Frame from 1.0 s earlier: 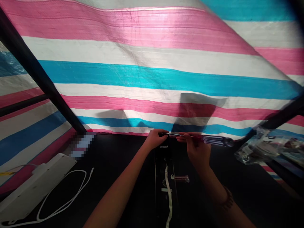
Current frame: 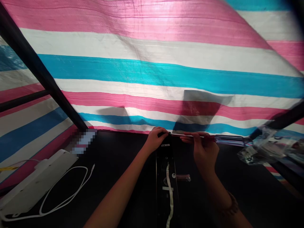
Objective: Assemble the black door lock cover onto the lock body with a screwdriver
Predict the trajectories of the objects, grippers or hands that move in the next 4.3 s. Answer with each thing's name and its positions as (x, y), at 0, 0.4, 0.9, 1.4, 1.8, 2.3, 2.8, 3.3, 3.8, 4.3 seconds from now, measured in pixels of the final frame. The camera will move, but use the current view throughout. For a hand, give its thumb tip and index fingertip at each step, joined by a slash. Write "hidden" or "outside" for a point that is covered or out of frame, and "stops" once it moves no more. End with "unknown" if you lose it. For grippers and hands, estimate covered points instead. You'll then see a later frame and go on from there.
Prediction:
purple-handled screwdriver: (211, 138) (216, 139) (212, 136) (205, 135) (196, 123) (193, 118) (195, 121) (197, 124) (198, 126) (203, 128)
left hand: (167, 134)/(169, 134) (167, 136)/(170, 137) (166, 138)/(164, 128) (165, 137)/(165, 131) (166, 137)/(165, 131) (165, 137)/(165, 132) (165, 138)/(165, 132) (165, 137)/(165, 132) (168, 136)/(169, 131) (168, 134)/(170, 133)
right hand: (194, 133)/(192, 135) (196, 135)/(195, 136) (192, 132)/(192, 134) (187, 132)/(187, 134) (180, 127)/(181, 128) (179, 122)/(180, 124) (181, 124)/(181, 126) (181, 127)/(182, 127) (183, 128)/(183, 129) (185, 129)/(186, 130)

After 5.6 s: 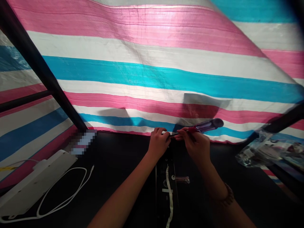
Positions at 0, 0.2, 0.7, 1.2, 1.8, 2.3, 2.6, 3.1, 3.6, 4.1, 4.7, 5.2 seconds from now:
left hand: (169, 137)/(171, 137) (169, 137)/(171, 137) (168, 137)/(169, 131) (165, 137)/(167, 131) (165, 137)/(167, 132) (165, 137)/(168, 133) (165, 137)/(169, 135) stops

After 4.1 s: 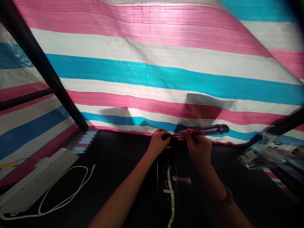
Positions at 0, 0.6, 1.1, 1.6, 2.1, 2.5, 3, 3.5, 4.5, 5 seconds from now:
purple-handled screwdriver: (200, 132) (201, 133) (200, 134) (206, 135) (207, 135) (207, 133) (203, 133) (203, 134) (204, 137) (205, 138)

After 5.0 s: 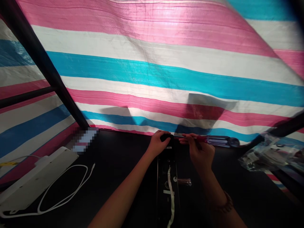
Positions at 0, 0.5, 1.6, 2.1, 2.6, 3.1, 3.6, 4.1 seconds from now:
purple-handled screwdriver: (206, 139) (207, 140) (193, 133) (186, 132) (195, 125) (185, 123) (186, 122) (189, 121)
left hand: (169, 138)/(172, 134) (169, 138)/(173, 135) (169, 138)/(173, 135) (168, 138)/(169, 131) (168, 138)/(169, 131) (167, 136)/(167, 131) (158, 146)/(158, 148) (159, 150)/(160, 153)
right hand: (187, 137)/(186, 137) (187, 137)/(186, 137) (177, 134)/(178, 134) (174, 134)/(175, 133) (178, 131)/(177, 133) (175, 131)/(174, 132) (177, 130)/(175, 131) (178, 129)/(178, 131)

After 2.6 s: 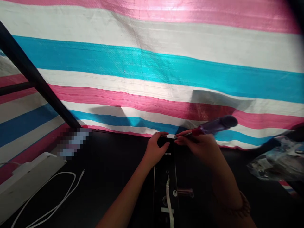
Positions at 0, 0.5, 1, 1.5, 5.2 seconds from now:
purple-handled screwdriver: (200, 130) (188, 127) (188, 126) (190, 124) (194, 175)
left hand: (167, 143)/(169, 135) (166, 141)/(167, 135) (156, 151)/(156, 153) (157, 156)/(158, 159) unknown
right hand: (179, 137)/(178, 138) (175, 137)/(175, 137) (177, 136)/(176, 136) (179, 134)/(179, 136) (167, 156)/(164, 158)

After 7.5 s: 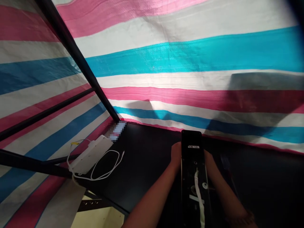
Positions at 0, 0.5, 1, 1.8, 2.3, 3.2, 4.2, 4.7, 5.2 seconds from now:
purple-handled screwdriver: (229, 173) (229, 173) (229, 173) (229, 173) (229, 173) (229, 173) (229, 173) (234, 185) (303, 209)
left hand: (188, 148)/(187, 155) (187, 147)/(187, 154) (191, 149)/(188, 146) (186, 148)/(188, 153) (186, 148)/(188, 153) (191, 150)/(188, 145) unknown

